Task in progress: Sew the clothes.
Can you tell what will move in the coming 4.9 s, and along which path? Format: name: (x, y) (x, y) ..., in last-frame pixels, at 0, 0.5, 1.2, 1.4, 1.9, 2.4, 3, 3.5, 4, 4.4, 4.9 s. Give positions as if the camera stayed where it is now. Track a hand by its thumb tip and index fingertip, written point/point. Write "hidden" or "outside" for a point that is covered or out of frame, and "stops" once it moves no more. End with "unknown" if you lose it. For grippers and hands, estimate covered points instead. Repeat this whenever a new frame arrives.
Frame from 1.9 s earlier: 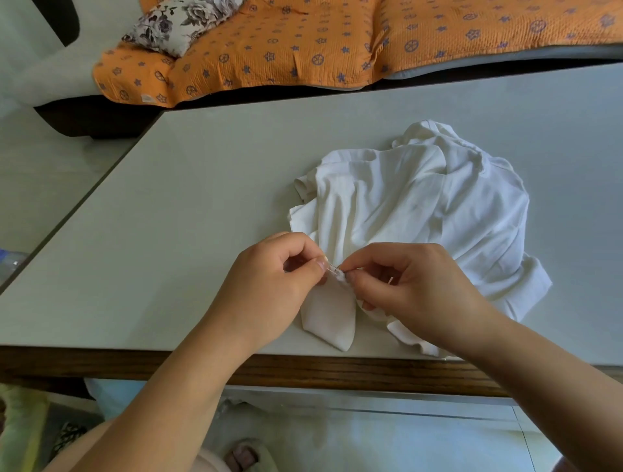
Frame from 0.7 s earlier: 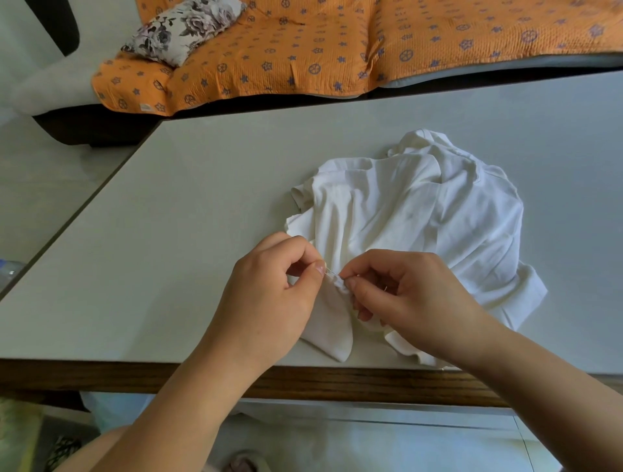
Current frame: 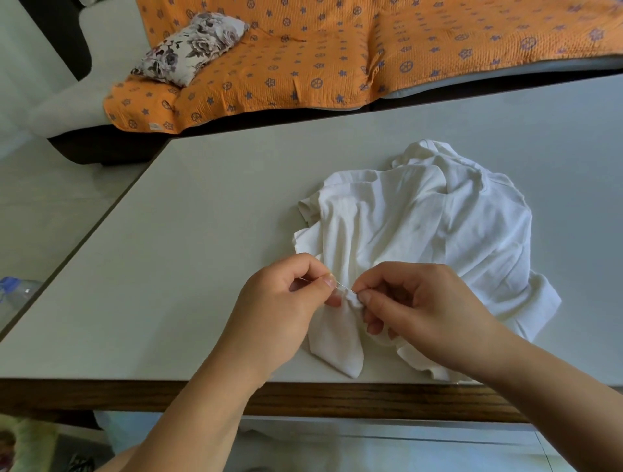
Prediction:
white garment: (428, 243) (429, 243) (426, 244) (426, 243) (426, 243) (426, 243) (426, 244) (417, 217) stops
sewing needle with thread: (336, 283) (340, 280) (343, 287) (344, 285) (341, 275) (346, 280) (352, 288) (398, 238) (397, 242) (395, 244) (393, 247)
left hand: (334, 278)/(337, 295) (333, 282)/(340, 288) (338, 277)/(343, 294) (339, 275)/(347, 290) (333, 263)/(340, 276) (332, 267)/(341, 283) (354, 294)/(356, 310) (351, 287)/(354, 306) (349, 285)/(354, 299) (372, 296)/(380, 290) (364, 291)/(381, 300)
right hand: (364, 293)/(354, 303) (364, 290)/(358, 301) (368, 289)/(357, 294) (372, 284)/(359, 288) (365, 291)/(352, 292) (363, 292)/(351, 296) (365, 288)/(349, 288) (394, 245)/(391, 255) (399, 242)/(395, 248) (396, 243)/(393, 252) (396, 246)/(393, 256)

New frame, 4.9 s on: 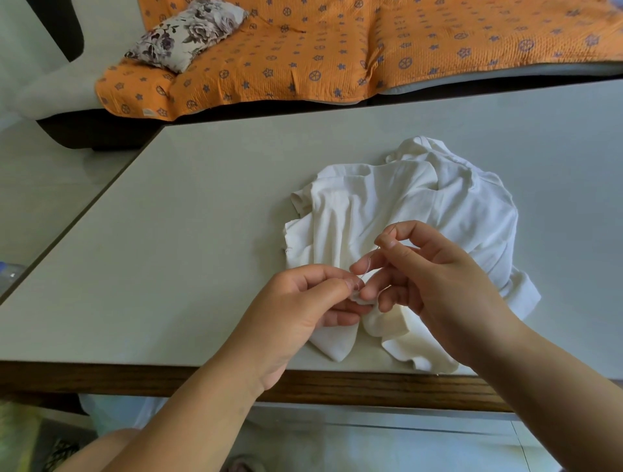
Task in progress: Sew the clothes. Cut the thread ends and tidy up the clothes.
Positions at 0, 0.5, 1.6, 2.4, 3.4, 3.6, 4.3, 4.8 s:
white garment: (407, 214) (407, 214) (412, 240) (410, 240) (405, 259) (406, 257) (403, 262) (402, 264)
sewing needle with thread: (381, 238) (384, 236) (354, 263) (377, 274) hidden hidden hidden hidden
black-handled scissors: hidden hidden hidden hidden hidden hidden (377, 433) (402, 464)
white table drawer: (380, 417) (380, 417) (380, 417) (380, 417) (415, 410) (419, 421) outside outside
left hand: (351, 282)/(366, 290) (349, 292)/(364, 298) (350, 263)/(355, 266) (372, 271)/(376, 274) (374, 293)/(379, 296) (374, 295)/(379, 297) (366, 302)/(374, 306) (365, 290)/(369, 302)
right hand: (383, 238)/(380, 248) (391, 233)/(386, 243) (416, 312)/(428, 307) (403, 290)/(407, 294) (428, 444)/(411, 430) (433, 469)/(407, 441) (404, 444)/(389, 426) outside/(429, 466)

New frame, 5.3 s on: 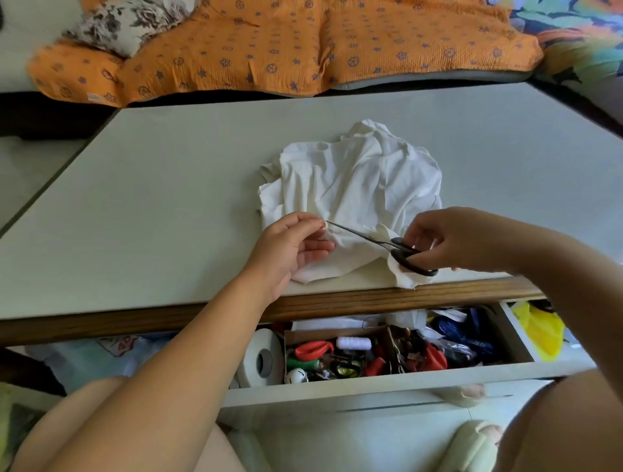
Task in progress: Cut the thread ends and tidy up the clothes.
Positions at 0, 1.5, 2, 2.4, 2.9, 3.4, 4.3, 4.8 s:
white garment: (353, 197) (366, 195) stops
black-handled scissors: (389, 247) (363, 235) (365, 230) (378, 228) (383, 234) (381, 233) (373, 243) (366, 248)
left hand: (319, 223)/(323, 223) (341, 246)/(335, 247) (319, 212)/(324, 214) (321, 208)/(326, 212) (322, 211)/(325, 214) (321, 213)/(326, 216) (323, 219)/(328, 220) (326, 222)/(331, 224)
right hand: (401, 263)/(405, 251) (371, 251)/(380, 236) (374, 249)/(384, 237) (395, 243)/(404, 223) (401, 244)/(411, 225) (397, 245)/(410, 227) (394, 254)/(402, 240) (385, 261)/(397, 244)

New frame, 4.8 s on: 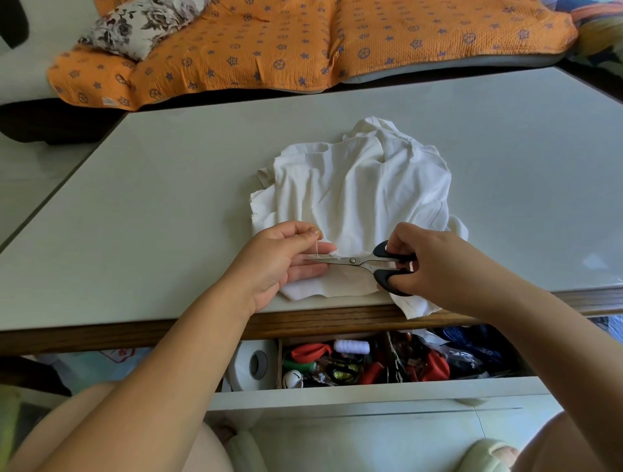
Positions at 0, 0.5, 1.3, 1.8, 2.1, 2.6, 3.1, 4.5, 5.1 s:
sewing needle with thread: (317, 240) (317, 240) (305, 241) (314, 255) (333, 245) (348, 258) (372, 304) (404, 329) (403, 328)
black-handled scissors: (362, 262) (363, 266) (394, 214) (364, 223) (385, 230) stops
white thread spool: (352, 346) (352, 346) (352, 346) (352, 346) (352, 346) (352, 346) (356, 350) (365, 338) (362, 315)
left hand: (316, 235)/(321, 237) (316, 233)/(319, 233) (303, 229)/(308, 233) (321, 246)/(326, 246) (341, 270)/(350, 272) (353, 292)/(358, 297) (345, 364)/(373, 356) (374, 350)/(384, 336) (363, 322)/(382, 307)
right hand: (379, 278)/(393, 259) (377, 280)/(392, 259) (398, 235)/(424, 233) (363, 229)/(355, 253) (343, 250)/(343, 266) (350, 249)/(349, 259) (378, 314)/(377, 326) (420, 340)/(436, 355) (418, 341)/(439, 355)

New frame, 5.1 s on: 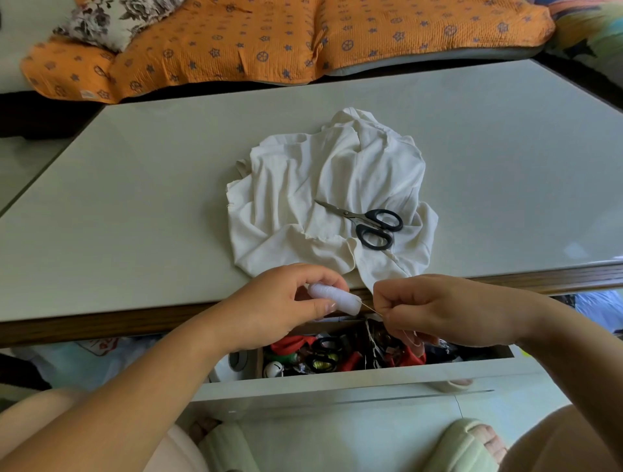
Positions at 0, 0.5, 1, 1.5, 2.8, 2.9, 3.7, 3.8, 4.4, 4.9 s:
sewing needle with thread: (369, 308) (369, 315) (366, 310) (358, 288) hidden hidden hidden hidden hidden hidden
black-handled scissors: (361, 219) (361, 219) (361, 219) (361, 219) (361, 218) (359, 219) (344, 355) (335, 351) hidden hidden
white thread spool: (336, 299) (337, 301) (336, 306) (326, 288) (323, 338) (323, 338) (323, 338) (323, 338) (323, 338) hidden
white table drawer: (368, 384) (368, 384) (368, 384) (368, 384) (368, 384) (368, 384) (368, 384) (368, 384) (363, 377) (345, 340)
left hand: (333, 304)/(351, 290) (334, 309)/(351, 293) (338, 315)/(350, 295) (326, 293)/(336, 280) (296, 273)/(304, 262) (295, 275)/(302, 257) (251, 242)/(264, 230) (255, 245)/(268, 231) (263, 242)/(274, 227) (283, 244)/(290, 228)
right hand: (384, 320)/(401, 331) (382, 321)/(398, 330) (367, 297)/(380, 311) (363, 286)/(368, 298) (371, 226)/(378, 217) (369, 229)/(380, 219) (345, 357)/(352, 369) (335, 352)/(342, 358) (327, 408)/(321, 298) (322, 340)/(314, 289)

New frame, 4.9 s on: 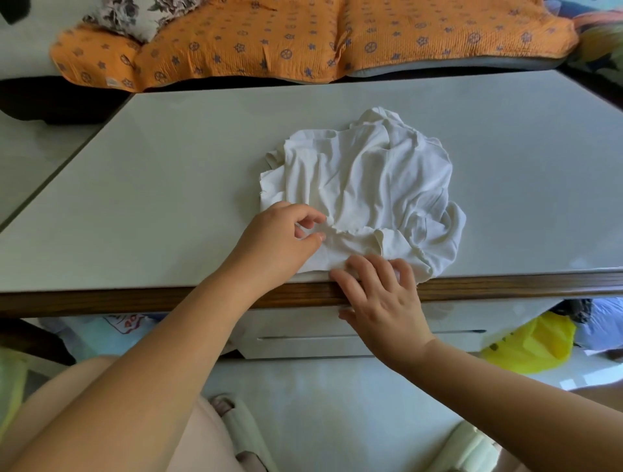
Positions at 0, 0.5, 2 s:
white garment: (363, 195) (362, 193) (359, 183)
left hand: (320, 232)/(326, 216) (325, 262)/(321, 260) (347, 202)/(347, 190)
right hand: (348, 327)/(342, 278) (416, 261)/(400, 260) (418, 189)/(416, 187)

